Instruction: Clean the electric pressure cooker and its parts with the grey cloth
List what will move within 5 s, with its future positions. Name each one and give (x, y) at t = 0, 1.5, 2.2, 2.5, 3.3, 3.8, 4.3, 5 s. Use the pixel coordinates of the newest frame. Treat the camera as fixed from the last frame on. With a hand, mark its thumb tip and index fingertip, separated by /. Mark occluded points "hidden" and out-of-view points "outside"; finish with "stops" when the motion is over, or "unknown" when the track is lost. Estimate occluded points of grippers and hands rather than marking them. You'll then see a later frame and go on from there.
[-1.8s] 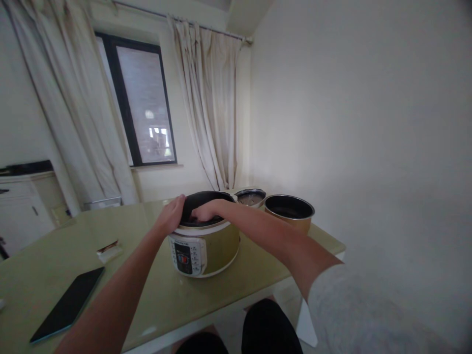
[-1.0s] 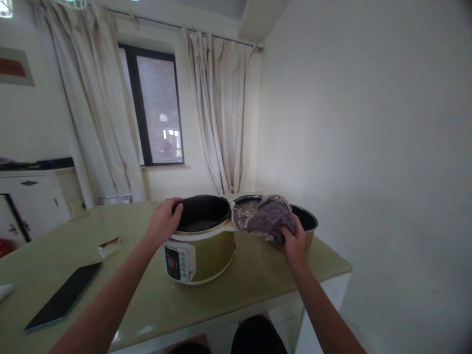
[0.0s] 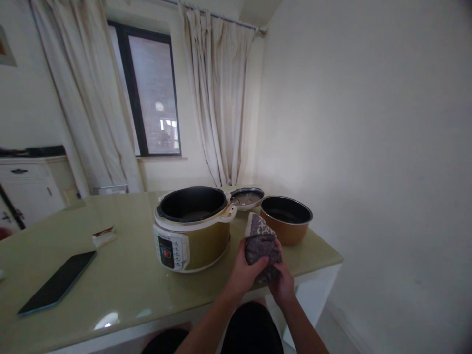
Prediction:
grey patterned cloth: (261, 246) (258, 261) (248, 223) (240, 224) (242, 234) stops
copper-coloured inner pot: (285, 219) (285, 219) (285, 219) (285, 219) (285, 221) (262, 192) (179, 188) (189, 204)
left hand: (267, 258)/(253, 236) (251, 267)/(256, 239) (226, 266)/(229, 250) (172, 246)/(159, 233) (155, 234)/(166, 228) (154, 236)/(164, 227) stops
right hand: (274, 259)/(270, 238) (266, 255)/(259, 241) (241, 229)/(253, 212) (235, 242)/(238, 218) (281, 233)/(282, 228) (272, 205)/(285, 207) (189, 193)/(201, 188) (185, 224)/(191, 213)

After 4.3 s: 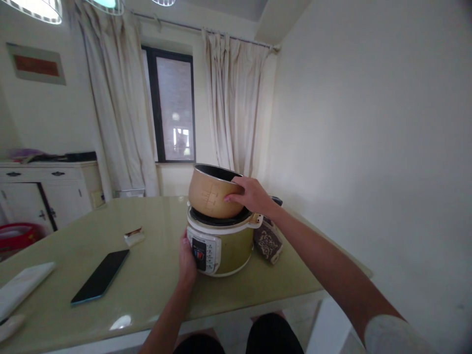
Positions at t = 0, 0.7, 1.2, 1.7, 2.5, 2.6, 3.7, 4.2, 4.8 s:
copper-coloured inner pot: (218, 193) (224, 209) stops
white pressure cooker lid: (276, 202) (276, 202) (272, 200) (271, 199) (268, 174) (261, 172) (223, 186) (220, 193) (219, 198)
right hand: (224, 198)/(234, 194) (220, 227)/(222, 217) unknown

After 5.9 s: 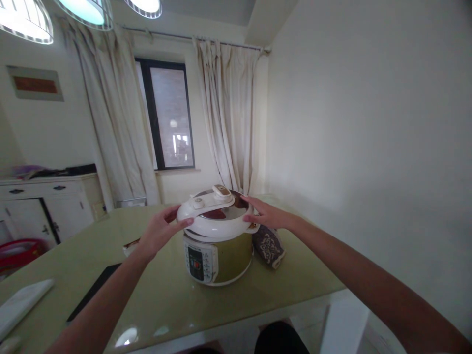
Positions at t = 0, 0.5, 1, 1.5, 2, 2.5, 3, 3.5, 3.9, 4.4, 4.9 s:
left hand: (193, 220)/(188, 207) (206, 226)/(188, 217) (208, 226)/(191, 219) (200, 218)/(194, 212) (197, 220)/(189, 213) (203, 220)/(192, 217) (205, 226)/(193, 218) (207, 233)/(183, 215) (217, 245)/(181, 224) (219, 249)/(183, 226) unknown
right hand: (244, 218)/(239, 197) (249, 208)/(247, 199) (245, 223)/(244, 200) (250, 208)/(246, 197) (229, 231)/(231, 202) (230, 223)/(235, 196) (231, 224)/(235, 197) (230, 226)/(239, 195) (228, 229)/(239, 194) (232, 218)/(238, 188) (250, 220)/(244, 190)

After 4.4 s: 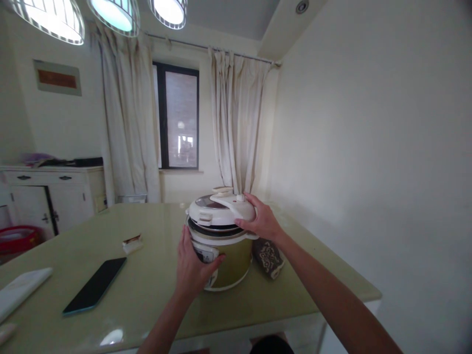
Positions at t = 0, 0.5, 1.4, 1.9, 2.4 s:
white pressure cooker lid: (222, 208) (228, 212) (225, 211) (224, 212) (235, 214)
green and white pressure cooker body: (223, 260) (223, 258) (224, 256) (224, 256) (232, 257)
right hand: (235, 222)/(243, 193) (253, 226)/(248, 196) (255, 209)/(249, 200) (247, 194)/(243, 198) (265, 209)/(262, 206)

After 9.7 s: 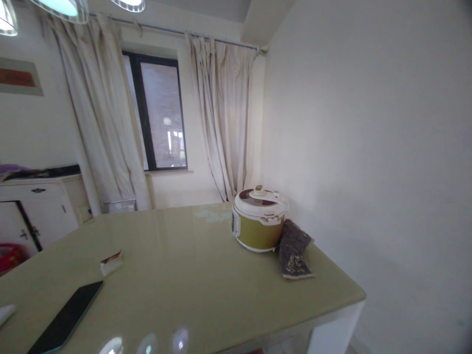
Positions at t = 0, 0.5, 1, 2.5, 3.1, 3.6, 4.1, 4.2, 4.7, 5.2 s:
green and white pressure cooker body: (258, 231) (258, 231) (258, 233) (207, 263) (208, 260) stops

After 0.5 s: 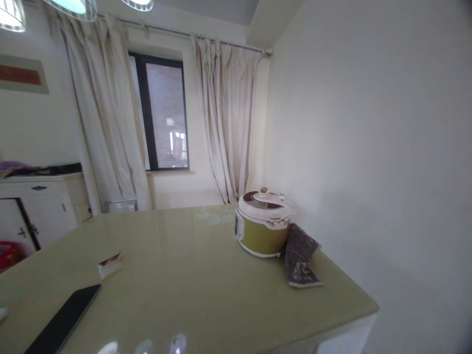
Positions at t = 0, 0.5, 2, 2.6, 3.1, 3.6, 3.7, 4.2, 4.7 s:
green and white pressure cooker body: (262, 235) (261, 236) (208, 266) (209, 264) stops

